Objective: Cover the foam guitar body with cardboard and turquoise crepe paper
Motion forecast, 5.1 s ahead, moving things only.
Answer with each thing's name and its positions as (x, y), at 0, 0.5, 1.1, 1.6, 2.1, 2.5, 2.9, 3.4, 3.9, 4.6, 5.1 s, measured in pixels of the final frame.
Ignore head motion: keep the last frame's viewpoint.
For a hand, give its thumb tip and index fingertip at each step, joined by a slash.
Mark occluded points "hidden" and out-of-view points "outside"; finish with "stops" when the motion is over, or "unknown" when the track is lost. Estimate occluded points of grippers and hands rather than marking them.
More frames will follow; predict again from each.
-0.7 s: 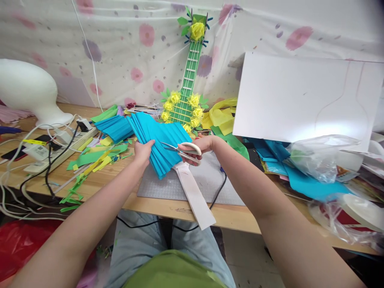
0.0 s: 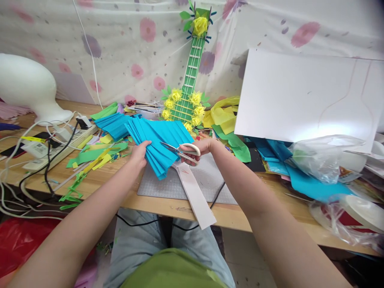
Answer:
white-handled scissors: (179, 150) (173, 151) (174, 148) (169, 147) (169, 146) (166, 146) (166, 142) (164, 139) (162, 137) (193, 142) (226, 125)
long pleated turquoise crepe paper: (150, 147) (151, 147) (154, 149) (154, 149) (157, 152) (156, 151) (159, 154) (157, 155) (157, 155) (111, 115) (115, 132)
square turquoise crepe paper sheet: (175, 135) (175, 134) (175, 132) (176, 134) (178, 136) (179, 137) (182, 139) (183, 140) (182, 144) (176, 150) (176, 150)
left hand: (151, 141)/(148, 139) (153, 142)/(149, 139) (156, 143)/(155, 142) (156, 143)/(152, 141) (159, 145)/(159, 143) (157, 143)/(157, 142) (160, 145)/(161, 144) (160, 144)/(160, 144) (159, 146)/(160, 144) (122, 121)/(105, 111) (143, 127)/(139, 118)
right hand: (178, 147)/(183, 164) (172, 147)/(182, 164) (169, 141)/(183, 159) (166, 149)/(175, 157) (164, 147)/(172, 158) (163, 145)/(170, 154) (162, 138)/(169, 153) (160, 134)/(164, 148) (156, 130)/(163, 142) (189, 145)/(197, 148) (226, 132)/(231, 134)

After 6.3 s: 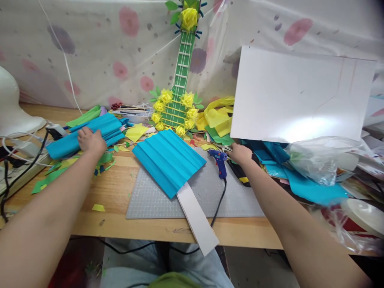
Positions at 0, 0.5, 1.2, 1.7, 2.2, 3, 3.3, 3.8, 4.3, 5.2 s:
long pleated turquoise crepe paper: (87, 135) (92, 137) (95, 140) stops
square turquoise crepe paper sheet: (169, 161) (169, 161) (168, 161) (167, 161) (161, 163) (167, 156) (164, 152) (163, 159) (169, 170) (163, 167)
white foam guitar with cardboard patches: (189, 199) (189, 199) (189, 199) (186, 197) (178, 200) (170, 195) (167, 189) (142, 195) (129, 195) (133, 188)
left hand: (104, 137)/(100, 134) (116, 143)/(113, 137) unknown
right hand: (226, 152)/(231, 149) (231, 153)/(230, 150) (213, 165)/(217, 165) (184, 162)/(186, 152) (162, 168)/(168, 155) (186, 145)/(181, 142) (169, 142)/(171, 138) (167, 155)/(174, 147) (173, 151)/(175, 141) (176, 153)/(178, 144)

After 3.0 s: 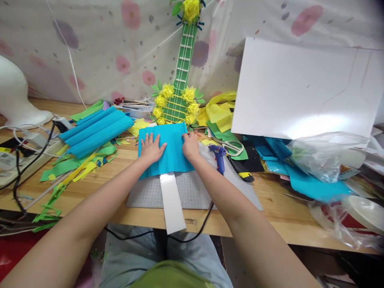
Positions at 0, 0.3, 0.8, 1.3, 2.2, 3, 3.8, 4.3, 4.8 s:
square turquoise crepe paper sheet: (167, 149) (164, 145) (162, 152) (166, 163) (161, 162) (164, 160) (164, 161) (160, 157) (163, 156)
white foam guitar with cardboard patches: (169, 187) (167, 181) (142, 187) (129, 185) (133, 179) (132, 183) (138, 187) (137, 185) (140, 186)
left hand: (166, 144)/(159, 136) (164, 136)/(156, 129) (160, 135)/(154, 125) (170, 141)/(168, 125) (166, 143)/(151, 133) (158, 136)/(150, 134) (170, 144)/(169, 136) (168, 142)/(156, 133) (160, 137)/(149, 136)
right hand: (186, 139)/(182, 136) (170, 136)/(171, 133) (167, 149)/(174, 141) (173, 145)/(176, 135) (176, 146)/(179, 138) (177, 151)/(183, 144) (173, 147)/(179, 139) (175, 155)/(178, 144) (179, 154)/(185, 147)

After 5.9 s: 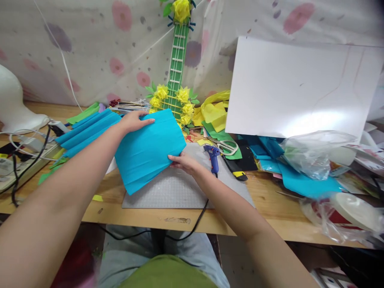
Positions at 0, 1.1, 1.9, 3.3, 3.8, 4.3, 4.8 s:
square turquoise crepe paper sheet: (149, 150) (153, 159) (156, 163) (158, 166) (165, 166) (163, 160) (84, 139)
white foam guitar with cardboard patches: (112, 166) (117, 179) (123, 179) (126, 175) (123, 182) (140, 167) (140, 167)
blue hot glue gun: (212, 154) (212, 154) (212, 154) (212, 154) (212, 154) (213, 153) (199, 147)
left hand: (154, 120)/(150, 113) (156, 129)/(152, 124) (160, 133)/(152, 130) (159, 134)/(156, 128) (163, 162)/(159, 142) (154, 148)/(157, 143) (74, 149)/(83, 144)
right hand: (166, 156)/(168, 148) (176, 138)/(176, 136) (181, 143)/(179, 146) (178, 152)/(185, 153) (203, 143)/(207, 137) (207, 158)/(211, 160) (195, 153)/(199, 157)

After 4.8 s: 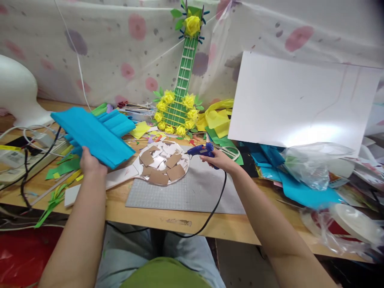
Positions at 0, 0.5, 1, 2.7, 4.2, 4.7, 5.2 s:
square turquoise crepe paper sheet: (94, 137) (98, 149) (96, 148) hidden (99, 150) stops
blue hot glue gun: (203, 150) (188, 154) (164, 152) (191, 140) (207, 146) (210, 146) (206, 146)
translucent glue stick: hidden hidden hidden hidden (181, 137) (179, 137) (170, 126)
left hand: (84, 145)/(92, 141) (97, 153)/(102, 157) (100, 154)/(104, 159) unknown
right hand: (199, 156)/(202, 160) (187, 161)/(188, 159) (166, 162)/(165, 158) (186, 144)/(188, 148) (203, 151)/(201, 156) (205, 150)/(203, 154) (201, 154)/(202, 150)

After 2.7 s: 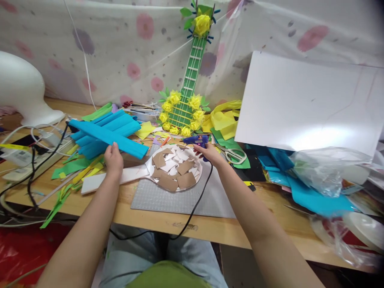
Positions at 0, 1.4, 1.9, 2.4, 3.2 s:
blue hot glue gun: (199, 142) (214, 151) (216, 151) (212, 148) (205, 151)
translucent glue stick: hidden (186, 138) (185, 138) (176, 127) (177, 142)
right hand: (192, 145)/(195, 149) (210, 153)/(207, 158) (211, 153)/(209, 156) (207, 156)/(208, 152) (200, 157)/(207, 153)

